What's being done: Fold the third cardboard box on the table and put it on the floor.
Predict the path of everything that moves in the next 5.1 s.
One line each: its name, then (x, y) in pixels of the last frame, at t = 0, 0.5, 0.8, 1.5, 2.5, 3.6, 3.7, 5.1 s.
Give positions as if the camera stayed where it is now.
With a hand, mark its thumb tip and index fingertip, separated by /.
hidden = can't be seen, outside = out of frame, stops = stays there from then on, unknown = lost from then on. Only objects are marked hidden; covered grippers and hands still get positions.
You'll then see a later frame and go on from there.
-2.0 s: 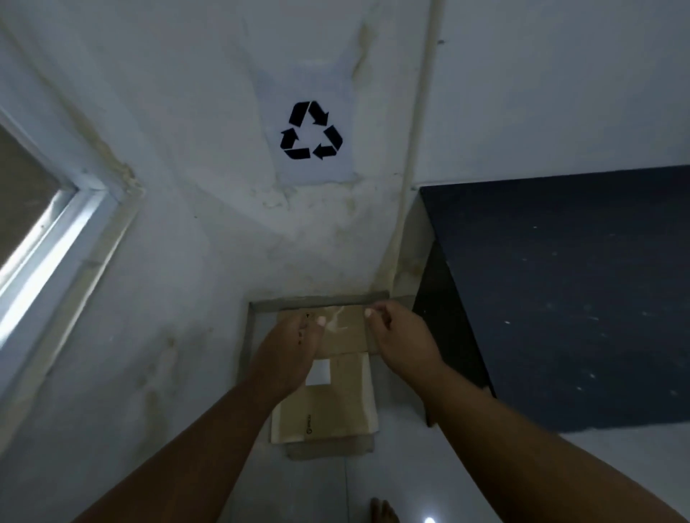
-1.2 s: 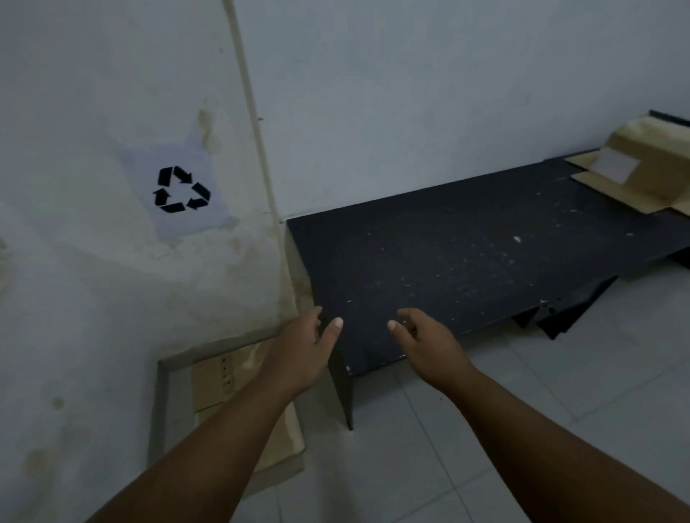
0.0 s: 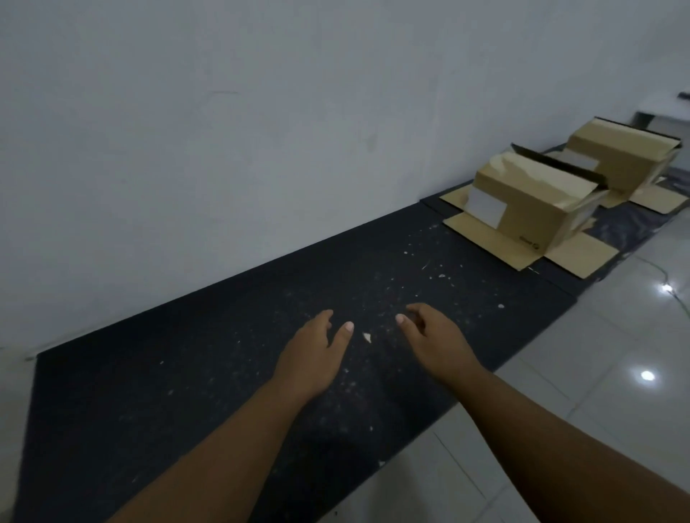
cardboard box with barcode label: (532, 207) (532, 207) (532, 207) (532, 207) (542, 203) (523, 227) (527, 224) (523, 213)
left hand: (350, 319)/(331, 304) (479, 264)/(447, 261) (524, 238)/(492, 237) (565, 165)/(545, 166) (573, 139)/(561, 143) (520, 183)/(520, 189) (529, 179)/(524, 182) (539, 168)/(525, 164)
right hand: (400, 313)/(407, 301) (518, 262)/(513, 257) (562, 231)/(555, 230) (598, 153)/(590, 151) (577, 145)/(566, 156) (562, 177)/(565, 182) (558, 176)/(557, 169) (560, 141)/(559, 149)

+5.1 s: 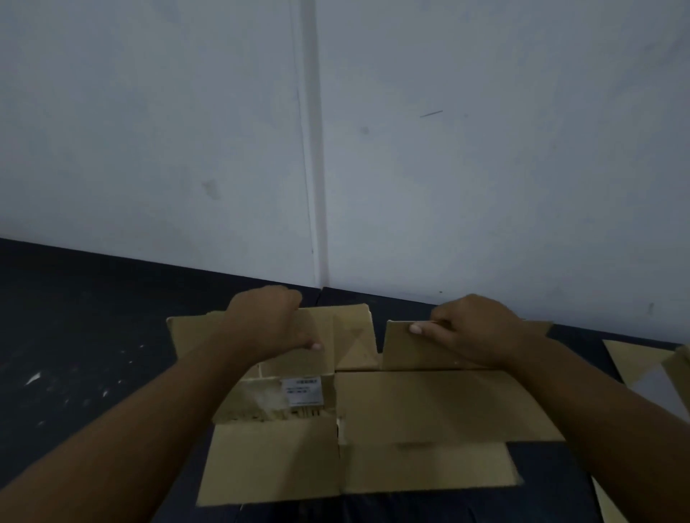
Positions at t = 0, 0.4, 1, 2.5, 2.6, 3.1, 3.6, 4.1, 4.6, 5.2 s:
cardboard box with barcode label: (350, 399) (352, 400) (348, 390) (379, 430) (387, 438) (382, 452) (386, 465) (388, 472) (389, 485) outside
left hand: (322, 343)/(295, 320) (329, 343)/(317, 307) (321, 305)/(315, 298) (426, 395)/(407, 357) (416, 436)/(402, 389) (376, 428)/(366, 391) (333, 414)/(300, 396) (337, 418)/(285, 402) (311, 415)/(276, 425) outside
right hand: (413, 324)/(440, 340) (414, 314)/(438, 331) (401, 405)/(391, 322) (455, 387)/(452, 389) (471, 408)/(468, 415) (398, 430)/(412, 393) (468, 435)/(490, 422) (476, 436)/(497, 440) (487, 432)/(481, 446) (320, 453)/(315, 468)

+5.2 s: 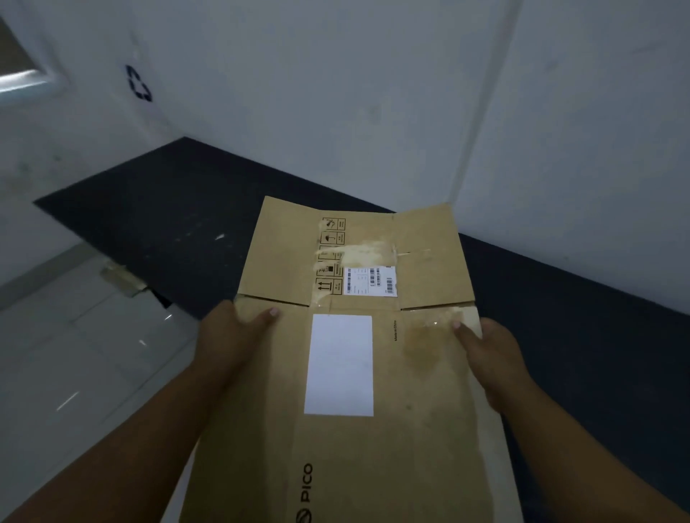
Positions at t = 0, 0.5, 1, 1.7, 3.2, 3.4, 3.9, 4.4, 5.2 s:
cardboard box with barcode label: (351, 369) (174, 372) (129, 284) (20, 213) outside outside (17, 119) (63, 146) (131, 233)
left hand: (275, 305)/(245, 313) (82, 322)/(63, 335) (35, 258)/(26, 272) outside outside outside (6, 100)/(7, 102) (61, 125)/(63, 128) (121, 212)/(125, 214)
right hand: (456, 322)/(447, 333) (278, 299)/(280, 301) (210, 224)/(215, 228) (99, 171)/(108, 177) (22, 114)/(24, 119) (34, 113)/(41, 121) (57, 110)/(62, 120) (96, 142)/(96, 154) (162, 233)/(166, 242)

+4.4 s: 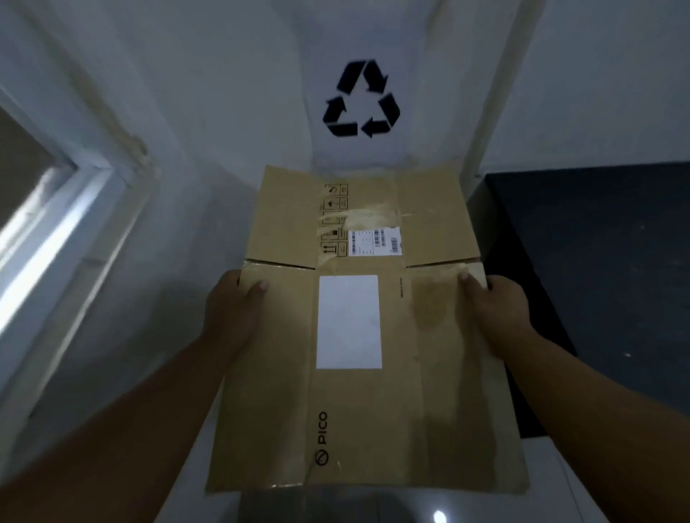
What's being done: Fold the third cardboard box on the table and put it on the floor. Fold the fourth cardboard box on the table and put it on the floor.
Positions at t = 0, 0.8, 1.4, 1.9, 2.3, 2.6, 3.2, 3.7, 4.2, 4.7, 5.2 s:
cardboard box with barcode label: (363, 324) (356, 381) (352, 396) (350, 389) (349, 384) (349, 383) stops
left hand: (262, 279)/(250, 281) (307, 361)/(300, 360) (305, 383)/(301, 376) (309, 383)/(301, 371) (310, 382)/(299, 372) (315, 386)/(304, 370) (337, 366)/(332, 347) (359, 362)/(350, 338) (468, 470)/(430, 415) outside outside
right hand: (465, 271)/(468, 298) (408, 350)/(416, 359) (394, 377)/(402, 379) (386, 381)/(399, 371) (382, 382)/(399, 364) (373, 384)/(390, 368) (374, 363)/(377, 360) (396, 361)/(402, 350) (515, 473)/(513, 428) outside outside

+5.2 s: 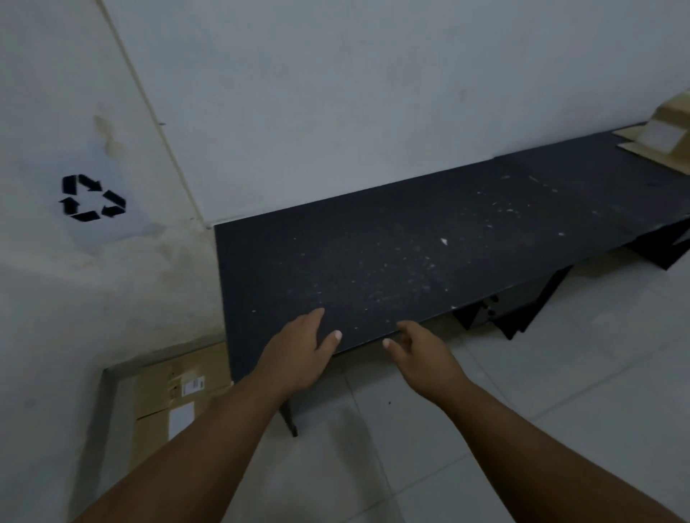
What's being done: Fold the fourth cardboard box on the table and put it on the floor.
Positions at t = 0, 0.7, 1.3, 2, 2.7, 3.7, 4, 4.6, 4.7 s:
cardboard box with torn tape patches: (665, 135) (665, 135) (665, 135) (665, 135) (665, 135) (665, 135) (687, 148) (675, 154) (671, 157)
left hand: (338, 328)/(321, 302) (461, 218)/(440, 208) (550, 196)/(525, 190) (614, 162)/(587, 159) outside/(666, 142) outside outside outside outside
right hand: (386, 337)/(398, 320) (490, 226)/(496, 224) (577, 207)/(576, 206) (630, 172)/(626, 172) outside outside outside outside outside

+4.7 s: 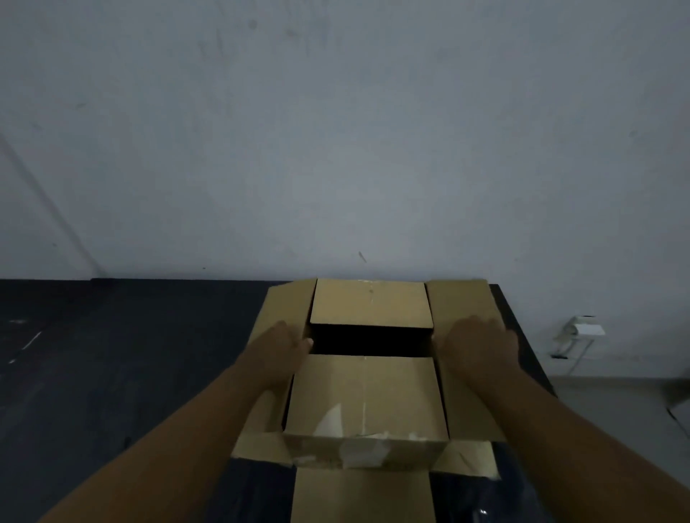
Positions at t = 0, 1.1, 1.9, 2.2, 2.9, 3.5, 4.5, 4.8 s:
cardboard box with torn tape patches: (367, 377) (359, 384) (331, 388) (335, 386) (331, 378) (323, 388) (370, 415) (368, 440)
left hand: (311, 337)/(297, 336) (360, 378)/(346, 354) (308, 352)/(290, 317) (294, 327)/(273, 305) (299, 303)/(288, 272) (281, 322)/(280, 308) (390, 375)/(373, 350) (381, 416)/(358, 371)
right hand: (438, 330)/(455, 345) (384, 322)/(383, 314) (378, 307)/(389, 317) (375, 313)/(406, 328) (360, 380)/(364, 312) (309, 328)/(301, 302) (430, 351)/(430, 359) (434, 396)/(449, 370)

